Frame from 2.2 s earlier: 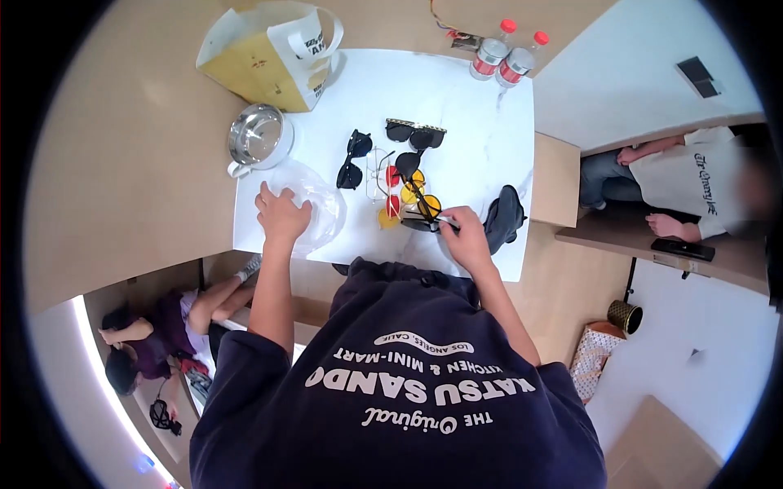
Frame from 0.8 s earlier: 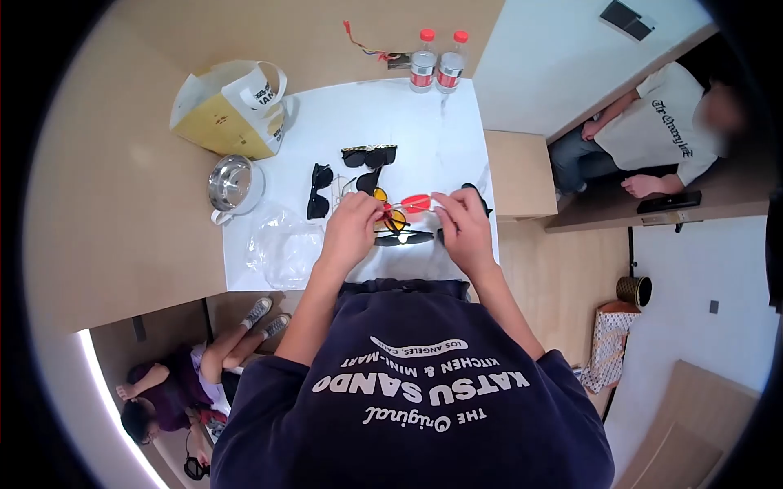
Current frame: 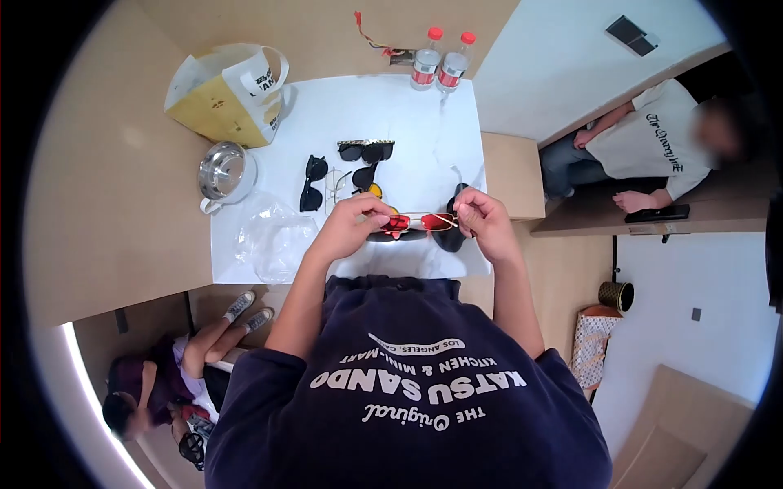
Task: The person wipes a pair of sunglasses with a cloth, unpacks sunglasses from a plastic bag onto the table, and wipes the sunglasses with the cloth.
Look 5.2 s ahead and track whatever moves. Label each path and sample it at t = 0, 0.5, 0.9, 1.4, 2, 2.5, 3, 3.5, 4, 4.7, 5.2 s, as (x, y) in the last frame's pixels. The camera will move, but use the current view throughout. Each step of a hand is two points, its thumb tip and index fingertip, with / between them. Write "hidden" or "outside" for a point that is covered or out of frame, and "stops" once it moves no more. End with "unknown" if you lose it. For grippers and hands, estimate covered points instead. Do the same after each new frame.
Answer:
red-lens wire sunglasses: (416, 221) (450, 185) (535, 168) (477, 137) (473, 142) stops
large black sunglasses: (398, 236) (398, 236) (398, 236) (398, 236) (398, 236) (405, 237) (391, 247) (410, 247) (410, 253) (393, 228) (385, 226)
left hand: (385, 220)/(389, 216) (391, 197)/(393, 189) (395, 221)/(398, 219) (379, 225)/(381, 223) (372, 225)/(373, 221) (395, 245)/(397, 230) (376, 246)/(370, 239) (385, 238)/(387, 238) (387, 241)/(390, 236) (371, 214)/(376, 210) (356, 211)/(364, 198)
right hand: (457, 206)/(457, 210) (491, 189)/(493, 190) (518, 174)/(520, 173) (461, 164)/(460, 159) (457, 208)/(457, 199) (413, 249)/(414, 238) (413, 255)/(413, 247) (427, 243)/(428, 243) (430, 250)/(433, 245) (442, 224)/(444, 214) (429, 195)/(433, 194)

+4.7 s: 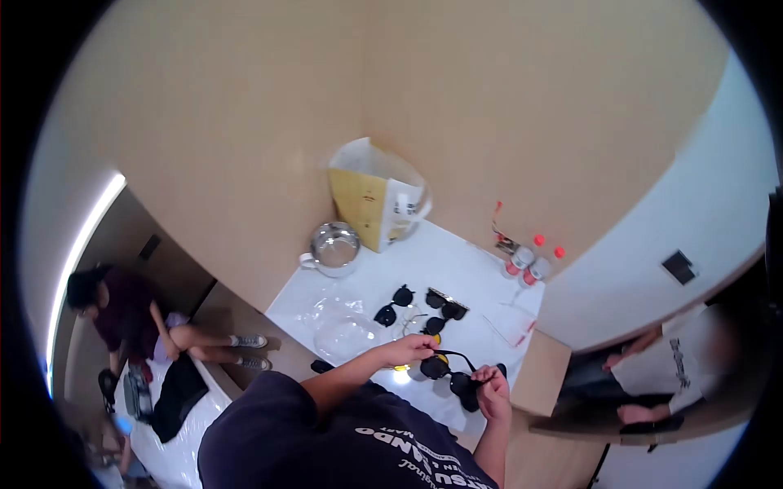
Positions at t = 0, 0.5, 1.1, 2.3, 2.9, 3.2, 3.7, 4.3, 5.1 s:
large black sunglasses: (449, 372) (446, 368) (456, 336) (462, 372) (446, 381) (457, 366) (456, 372) (454, 369) (472, 366)
dark grey cloth: (473, 394) (473, 394) (485, 388) (463, 364) (460, 380) (460, 368) (466, 374) (459, 374) (443, 369)
left hand: (432, 354)/(437, 353) (429, 347)/(438, 341) (431, 318)/(431, 318) (447, 350)/(452, 348) (427, 356)/(430, 353) (440, 343)/(440, 341) (440, 349)/(441, 349) (440, 345)/(441, 344) (444, 357)/(445, 354)
right hand: (485, 384)/(488, 379) (484, 361)/(486, 362) (463, 400)/(485, 382) (467, 393)/(475, 371) (462, 414)/(470, 394) (469, 400)/(474, 378) (470, 401)/(477, 381) (459, 401)/(466, 381) (451, 397)/(463, 372)

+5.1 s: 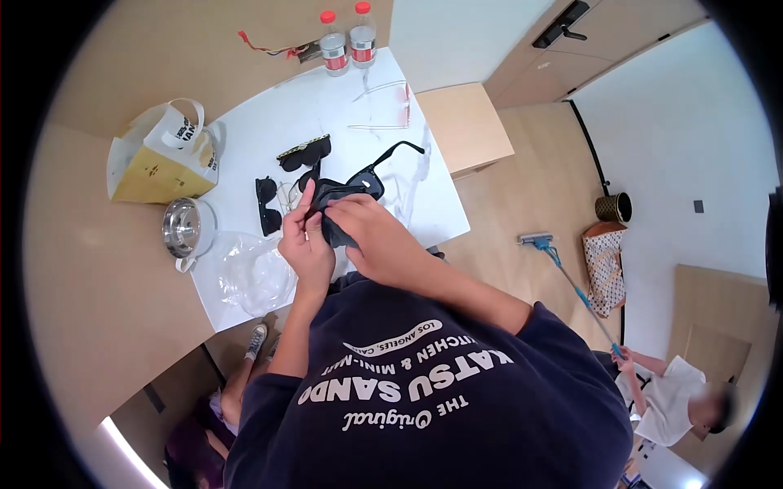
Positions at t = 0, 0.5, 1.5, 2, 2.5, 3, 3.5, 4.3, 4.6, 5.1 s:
large black sunglasses: (345, 191) (343, 205) (348, 201) (365, 191) (339, 198) (334, 215) (316, 192) (314, 188) (308, 197) (311, 187)
dark grey cloth: (339, 214) (337, 232) (344, 227) (393, 174) (391, 198) (368, 208) (416, 218) (423, 190) (415, 182) (412, 185)
left hand: (310, 212)/(310, 208) (305, 210)/(304, 204) (308, 206)/(308, 200) (334, 208)/(348, 199) (298, 208)/(298, 200) (295, 217)/(294, 212) (276, 206)/(277, 200) (275, 202)/(277, 197) (269, 209)/(272, 206) (269, 199)/(274, 198)
right hand: (352, 244)/(330, 211) (356, 246)/(340, 230) (355, 241)/(341, 217) (393, 206)/(391, 172) (396, 209)/(391, 182) (386, 223)/(372, 197) (429, 211)/(419, 188) (429, 177)/(440, 170) (415, 217)/(409, 199) (398, 206)/(406, 172)

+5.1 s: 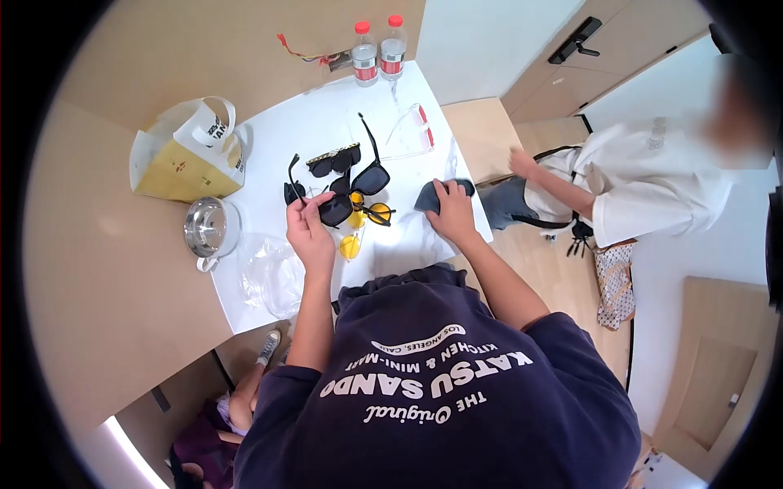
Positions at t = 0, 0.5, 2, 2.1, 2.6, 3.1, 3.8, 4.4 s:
large black sunglasses: (352, 192) (349, 200) (369, 214) (373, 218) (371, 216) (379, 210) (399, 220) (399, 215)
dark grey cloth: (442, 194) (428, 226) (398, 205) (400, 198) (397, 207) (387, 215) (396, 230) (400, 226)
left hand: (310, 201)/(314, 200) (311, 212)/(312, 208) (336, 215)/(341, 206) (338, 218)/(344, 209) (338, 214)/(340, 206) (351, 216)/(352, 204) (371, 222)/(369, 211) (372, 210)/(372, 202)
right hand: (428, 215)/(436, 182) (419, 227)/(430, 206) (403, 220)/(401, 208) (410, 203)/(409, 189) (409, 217)/(406, 202) (398, 232)/(390, 216) (400, 236)/(398, 224) (406, 232)/(407, 224)

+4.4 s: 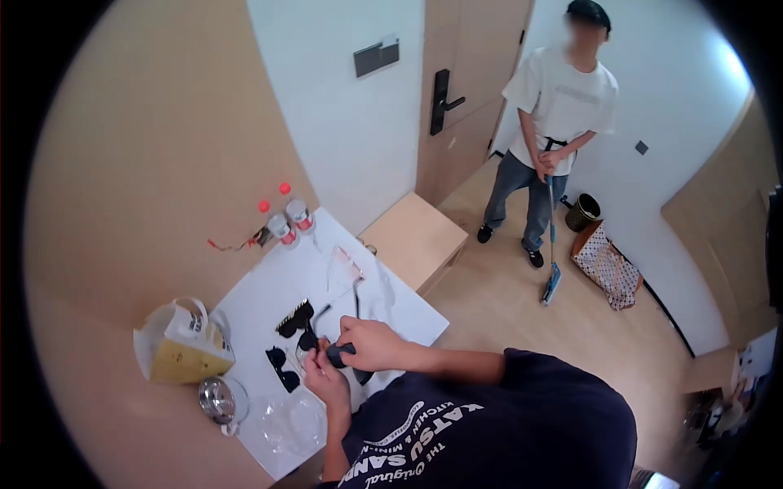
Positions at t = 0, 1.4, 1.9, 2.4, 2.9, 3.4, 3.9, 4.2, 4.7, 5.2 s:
large black sunglasses: (341, 346) (323, 320) (326, 325) (334, 323) (328, 328) (324, 321) (326, 320) (322, 327) (279, 324) (360, 327)
dark grey cloth: (341, 355) (315, 324) (316, 310) (322, 309) (320, 315) (317, 334) (317, 344) (317, 344) (370, 322) (379, 338)
left hand: (319, 351)/(319, 345) (309, 347)/(315, 338) (321, 350)/(321, 339) (328, 354)/(334, 348) (324, 354)/(332, 344) (320, 354)/(327, 346) (322, 353)/(331, 350) (317, 355)/(328, 351) (281, 356)/(285, 352) (337, 344)/(338, 342)
right hand: (346, 357)/(347, 350) (332, 332)/(323, 322) (329, 309)/(326, 295) (331, 306)/(326, 295) (332, 315)/(326, 302) (327, 336)/(320, 325) (331, 342)/(324, 329) (328, 345)/(321, 333) (375, 321)/(374, 311) (375, 267)/(353, 285)

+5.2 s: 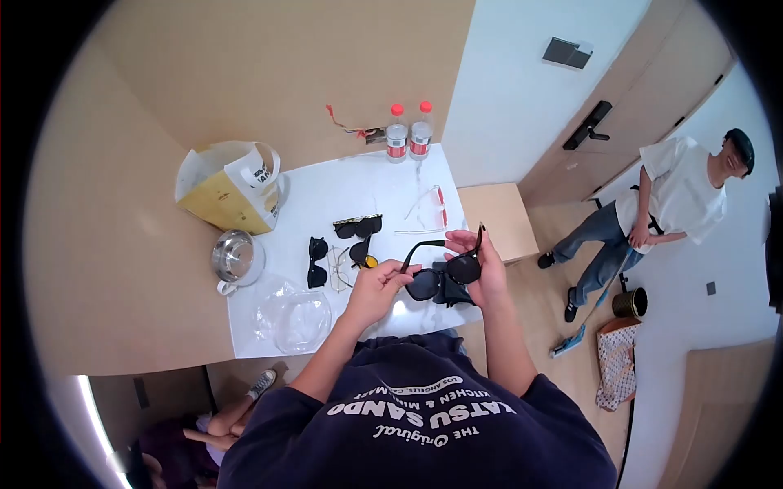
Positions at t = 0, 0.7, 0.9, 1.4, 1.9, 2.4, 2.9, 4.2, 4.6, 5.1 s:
red-lens wire sunglasses: (440, 208) (440, 208) (440, 208) (440, 208) (440, 208) (440, 208) (442, 207) (476, 297) (390, 261) (431, 262)
large black sunglasses: (443, 274) (415, 288) (401, 296) (316, 327) (288, 321) (287, 303) stops
dark grey cloth: (450, 289) (450, 289) (450, 289) (450, 289) (450, 289) (445, 285) (449, 282) (449, 282) (446, 283) (451, 271)
left hand: (406, 276)/(408, 274) (388, 289)/(391, 279) (378, 303)/(380, 293) (305, 345)/(311, 347) (302, 339)/(289, 332) (316, 323)/(306, 311) (424, 329)/(423, 325) (448, 300)/(450, 307) (365, 260)/(366, 258) (406, 261)/(418, 253)
right hand: (486, 230)/(456, 232) (442, 252)/(422, 251) (427, 256)/(399, 255) (378, 268)/(366, 271) (412, 273)/(400, 271) (443, 274)/(440, 269) (435, 241)/(439, 223) (505, 269)/(499, 274) (432, 300)/(435, 271) (452, 283)/(457, 255)

